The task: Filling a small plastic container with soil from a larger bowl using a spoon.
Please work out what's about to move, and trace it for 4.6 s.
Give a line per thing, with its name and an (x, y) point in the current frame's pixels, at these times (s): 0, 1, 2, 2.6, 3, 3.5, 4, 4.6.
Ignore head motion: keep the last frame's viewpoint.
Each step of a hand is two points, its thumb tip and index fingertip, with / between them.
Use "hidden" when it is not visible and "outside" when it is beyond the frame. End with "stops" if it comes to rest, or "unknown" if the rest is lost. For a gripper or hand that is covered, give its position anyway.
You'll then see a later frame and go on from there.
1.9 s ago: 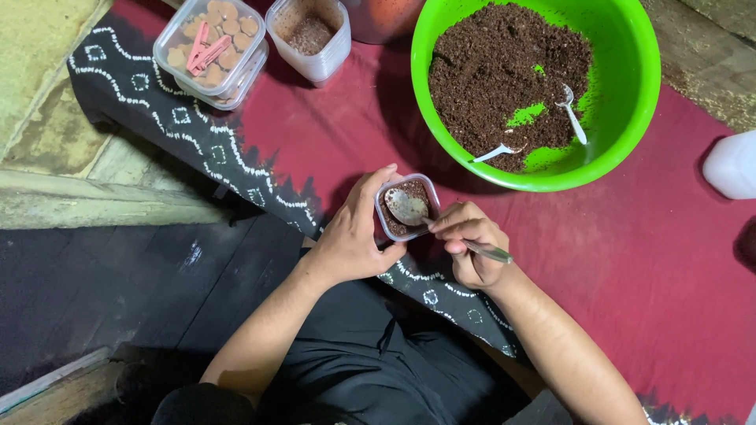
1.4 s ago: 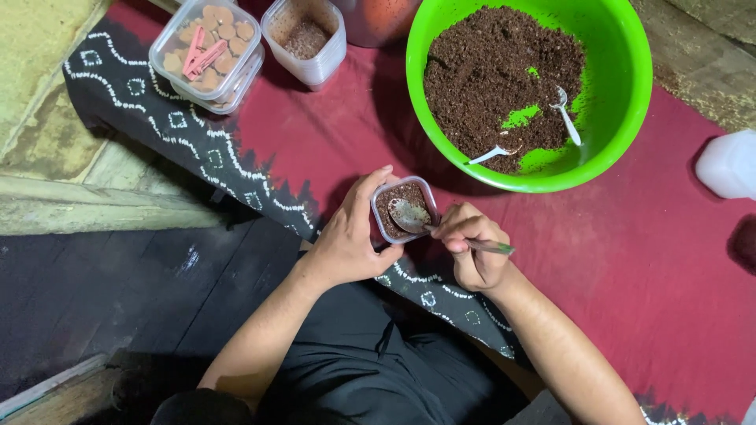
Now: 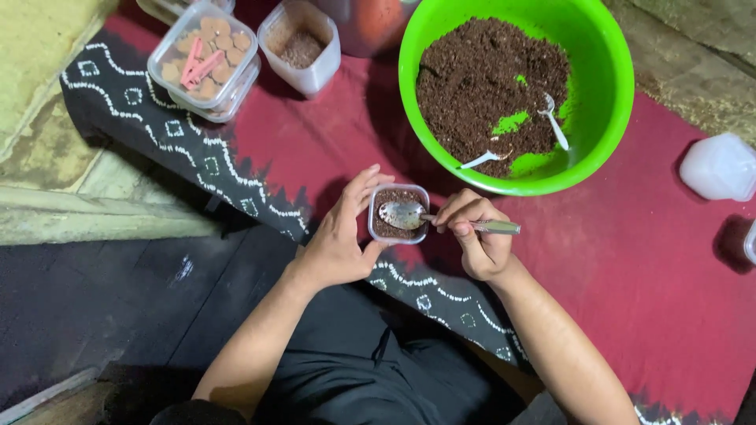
metal spoon: (446, 222) (436, 217) (442, 226) (439, 229) (441, 217) (437, 228) (455, 231) (595, 131)
left hand: (390, 241)/(374, 165) (409, 242)/(372, 171) (401, 248)/(375, 181) (393, 249)/(374, 179) (403, 249)/(365, 167) (399, 248)/(368, 160) (400, 248)/(371, 160) (404, 244)/(379, 170)
right hand: (463, 222)/(452, 231) (448, 216)/(441, 227) (450, 224)/(446, 236) (448, 229)/(445, 238) (453, 221)/(444, 226) (444, 224)/(442, 237) (466, 233)/(457, 240) (614, 132)/(600, 118)

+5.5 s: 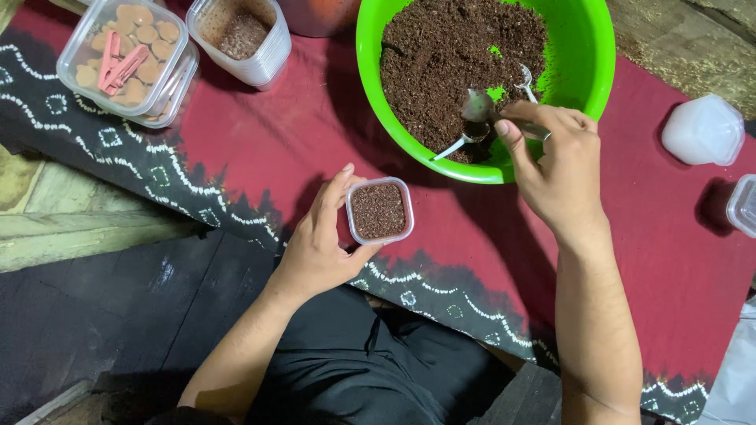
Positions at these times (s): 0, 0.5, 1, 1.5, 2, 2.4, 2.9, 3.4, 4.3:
metal spoon: (510, 120) (510, 122) (538, 112) (545, 113) (544, 118) (511, 167) (431, 212) (413, 225) (422, 235)
left hand: (386, 237)/(348, 168) (383, 238)/(348, 171) (381, 241)/(347, 173) (380, 241)/(348, 174) (381, 242)/(347, 174) (379, 245)/(334, 174) (374, 233)/(323, 173) (371, 233)/(328, 174) (378, 229)/(331, 177)
right hand: (502, 124)/(505, 115) (509, 125)/(507, 117) (544, 112)/(543, 101) (550, 114)/(549, 104) (546, 118)/(547, 109) (516, 180)/(518, 162) (431, 232)/(435, 217) (408, 238)/(417, 224) (416, 249)/(417, 236)

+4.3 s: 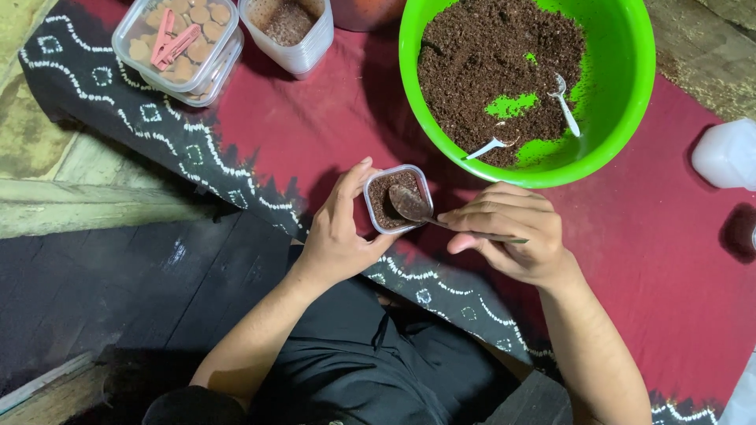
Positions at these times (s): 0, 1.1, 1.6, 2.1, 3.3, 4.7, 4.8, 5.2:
metal spoon: (455, 228) (447, 230) (452, 224) (444, 222) (451, 218) (444, 220) (441, 222) (449, 209)
left hand: (406, 220)/(368, 164) (407, 223)/(369, 162) (403, 224)/(367, 161) (406, 222)/(373, 158) (408, 221)/(380, 161) (405, 214)/(377, 154) stops
right hand: (447, 240)/(449, 228) (441, 249)/(442, 239) (455, 242)/(449, 232) (454, 233)/(447, 230) (451, 231)/(448, 226) (446, 234)/(440, 227) (446, 233)/(440, 230) (460, 217)/(449, 221)

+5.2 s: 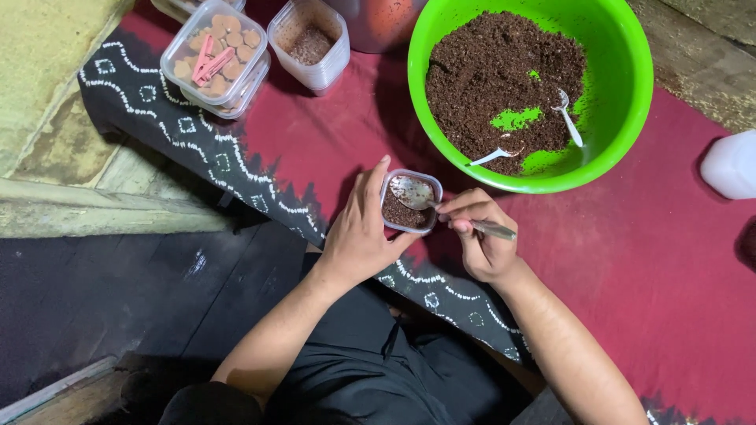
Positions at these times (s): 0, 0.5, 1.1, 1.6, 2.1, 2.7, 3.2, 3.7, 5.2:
left hand: (418, 230)/(386, 158) (407, 233)/(390, 163) (405, 234)/(390, 164) (406, 233)/(392, 164) (402, 235)/(389, 162) (412, 230)/(386, 159) (420, 229)/(387, 161) (407, 227)/(392, 169) (405, 248)/(395, 175)

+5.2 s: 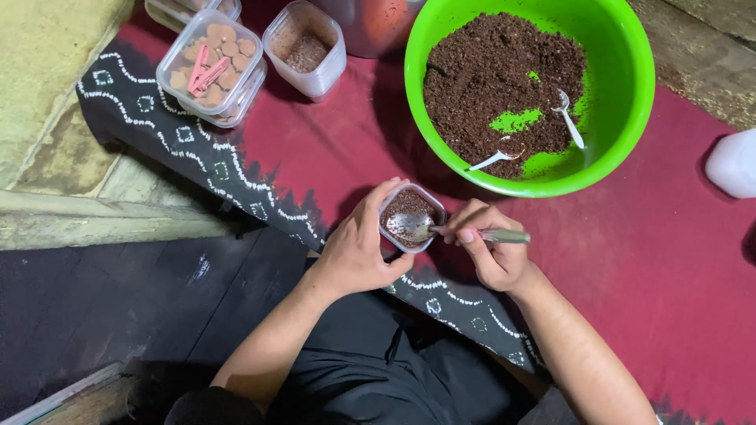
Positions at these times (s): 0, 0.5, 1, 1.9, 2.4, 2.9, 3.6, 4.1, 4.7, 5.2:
metal spoon: (456, 231) (451, 227) (451, 229) (445, 238) (444, 255) (445, 245) (441, 249) (441, 254) (440, 252) (440, 246)
right hand: (459, 223)/(456, 240) (454, 225)/(454, 240) (450, 229)/(449, 237) (437, 251)/(441, 240) (433, 274)/(438, 257) (435, 256)/(434, 246) (429, 260)/(429, 249) (427, 272)/(424, 259) (429, 272)/(422, 259) (436, 259)/(427, 251)

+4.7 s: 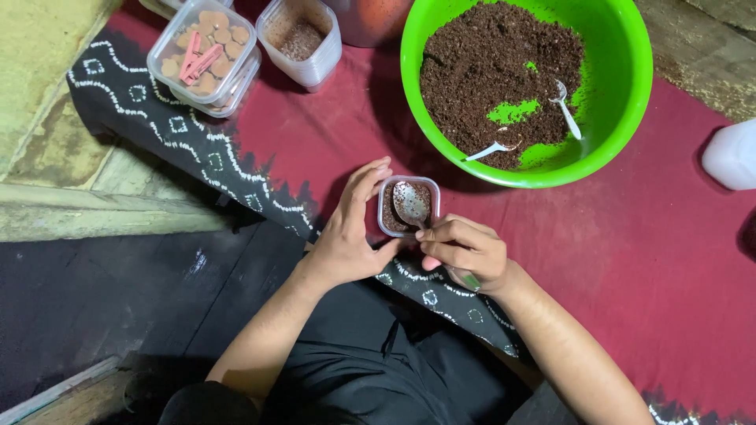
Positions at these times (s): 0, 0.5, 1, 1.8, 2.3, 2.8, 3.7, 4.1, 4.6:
metal spoon: (435, 242) (434, 236) (443, 231) (455, 227) (436, 236) (445, 232) (450, 222) (436, 233) (435, 232)
left hand: (401, 233)/(384, 166) (398, 236)/(380, 162) (407, 236)/(386, 166) (402, 234)/(383, 168) (396, 234)/(382, 170) (383, 231)/(382, 164) (415, 240)/(383, 172) (405, 237)/(384, 178) (395, 240)/(384, 173)
right hand: (424, 263)/(417, 249) (431, 249)/(421, 242) (448, 238)/(435, 235) (463, 240)/(450, 234) (438, 242)/(430, 244) (451, 238)/(442, 241) (459, 226)/(447, 229) (443, 237)/(435, 242) (439, 240)/(435, 243)

